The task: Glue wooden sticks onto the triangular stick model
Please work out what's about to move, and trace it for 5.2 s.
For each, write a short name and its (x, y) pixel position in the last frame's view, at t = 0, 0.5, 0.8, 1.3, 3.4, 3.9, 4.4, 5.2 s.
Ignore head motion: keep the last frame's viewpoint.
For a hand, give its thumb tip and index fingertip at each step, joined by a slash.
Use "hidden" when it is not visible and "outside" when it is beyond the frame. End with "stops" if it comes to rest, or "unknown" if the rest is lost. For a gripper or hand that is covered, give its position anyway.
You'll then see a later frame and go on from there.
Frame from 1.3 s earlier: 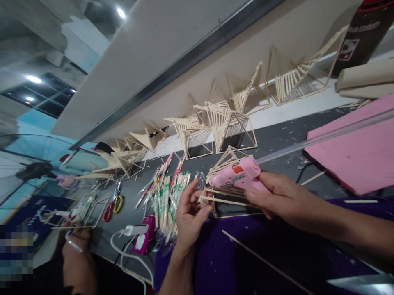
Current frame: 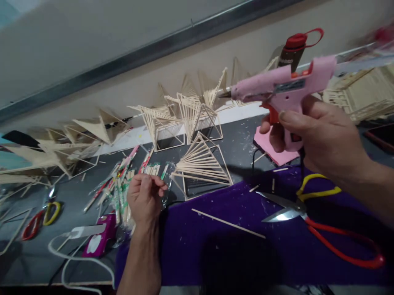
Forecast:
pink hot glue gun: (286, 88) (331, 142) (326, 142) (336, 133) (317, 133) stops
left hand: (150, 177)/(151, 181) (161, 175)/(164, 174) (167, 175)/(166, 175) (160, 175)/(165, 177) unknown
right hand: (279, 115)/(270, 119) (328, 157)/(325, 163) (326, 152)/(327, 154) (335, 137)/(334, 138) (287, 167)/(284, 157) (252, 175)/(247, 170) (238, 180)/(237, 178) (238, 181)/(234, 172)

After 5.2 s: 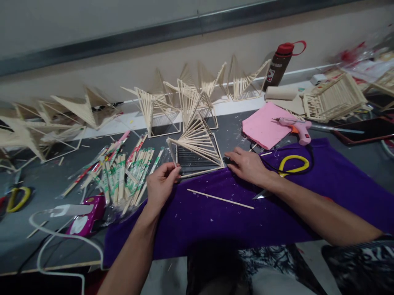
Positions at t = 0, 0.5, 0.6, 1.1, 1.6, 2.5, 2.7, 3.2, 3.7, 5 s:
long wooden stick: (220, 199) (220, 199) (220, 199) (220, 199) (220, 199) (220, 199) (220, 199) (220, 199) (220, 199) (195, 208)
left hand: (179, 170)/(179, 167) (180, 170)/(180, 167) (180, 170)/(180, 168) (182, 172)/(182, 171) (187, 173)/(188, 172) (189, 176)/(191, 171) (188, 176)/(190, 168) (181, 165)/(187, 157) (195, 159)/(199, 160) (203, 213)/(206, 201)
right hand: (230, 164)/(227, 157) (230, 156)/(230, 158) (235, 151)/(234, 153) (244, 147)/(247, 155) (231, 161)/(227, 161) (215, 138)/(218, 145) (218, 136)/(222, 134) (206, 177)/(206, 175) (210, 189)/(211, 186) (224, 207)/(222, 201)

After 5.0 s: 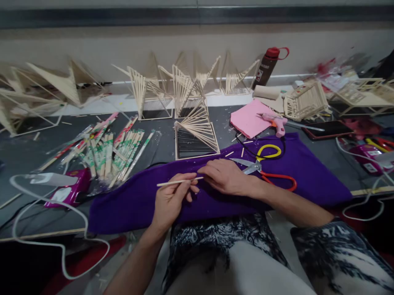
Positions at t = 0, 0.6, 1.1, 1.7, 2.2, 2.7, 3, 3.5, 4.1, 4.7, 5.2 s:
long wooden stick: (180, 182) (180, 177) (165, 181) (179, 185) (203, 183) (194, 166) (177, 141) (188, 136) (188, 142) (187, 141) (190, 139)
left hand: (187, 181)/(190, 173) (169, 164)/(177, 170) (156, 168)/(165, 172) (180, 171)/(185, 175) (205, 168)/(207, 173) (189, 159)/(195, 157) (187, 137)/(191, 132) (159, 129)/(158, 119) (167, 129)/(165, 121) (166, 128)/(167, 122) (167, 126)/(168, 122)
right hand: (206, 179)/(204, 176) (252, 143)/(253, 126) unknown

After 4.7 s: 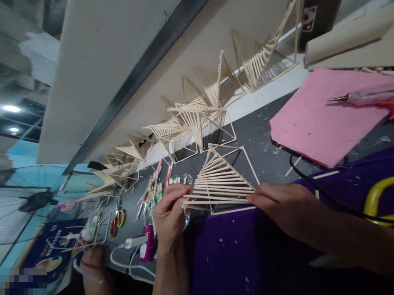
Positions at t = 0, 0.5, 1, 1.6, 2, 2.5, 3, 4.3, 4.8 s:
left hand: (184, 203)/(183, 194) (183, 202)/(184, 195) (185, 199)/(185, 193) (180, 196)/(179, 191) stops
right hand: (265, 204)/(249, 203) (265, 202)/(259, 204) (273, 186)/(270, 192) (270, 196)/(272, 199) stops

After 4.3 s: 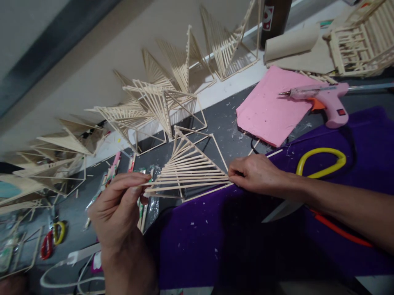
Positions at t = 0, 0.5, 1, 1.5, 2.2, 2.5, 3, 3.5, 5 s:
long wooden stick: (186, 181) (186, 180) (190, 185) (190, 186) (190, 187) (190, 186) (189, 186) (193, 186) hidden
left hand: (141, 187)/(143, 182) (142, 188)/(143, 183) (141, 193)/(140, 186) (138, 196)/(139, 189) (140, 197)/(139, 192) (144, 197)/(140, 191) (145, 195)/(135, 187) (146, 196)/(133, 192) unknown

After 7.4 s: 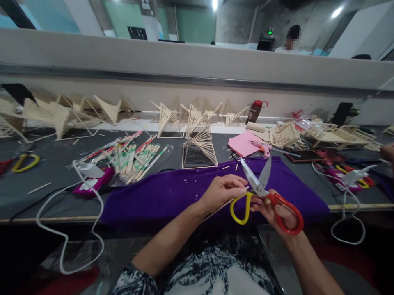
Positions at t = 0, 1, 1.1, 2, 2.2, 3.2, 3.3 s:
long wooden stick: (223, 206) (219, 193) (220, 185) (212, 182) stops
scissors with red and yellow handles: (260, 192) (261, 193) (257, 192) (237, 187) (237, 185) (244, 181) (250, 179)
left hand: (248, 193)/(248, 192) (236, 178)/(233, 179) (236, 175)/(233, 176) (231, 177)/(227, 177) (228, 175)/(226, 177) (228, 171)/(226, 173) (227, 169)/(225, 171)
right hand: (277, 206)/(271, 203) (259, 214)/(253, 188) (255, 211)/(253, 183) (234, 202)/(232, 176) (235, 200)/(230, 177) (245, 189)/(238, 179) (248, 187)/(244, 176)

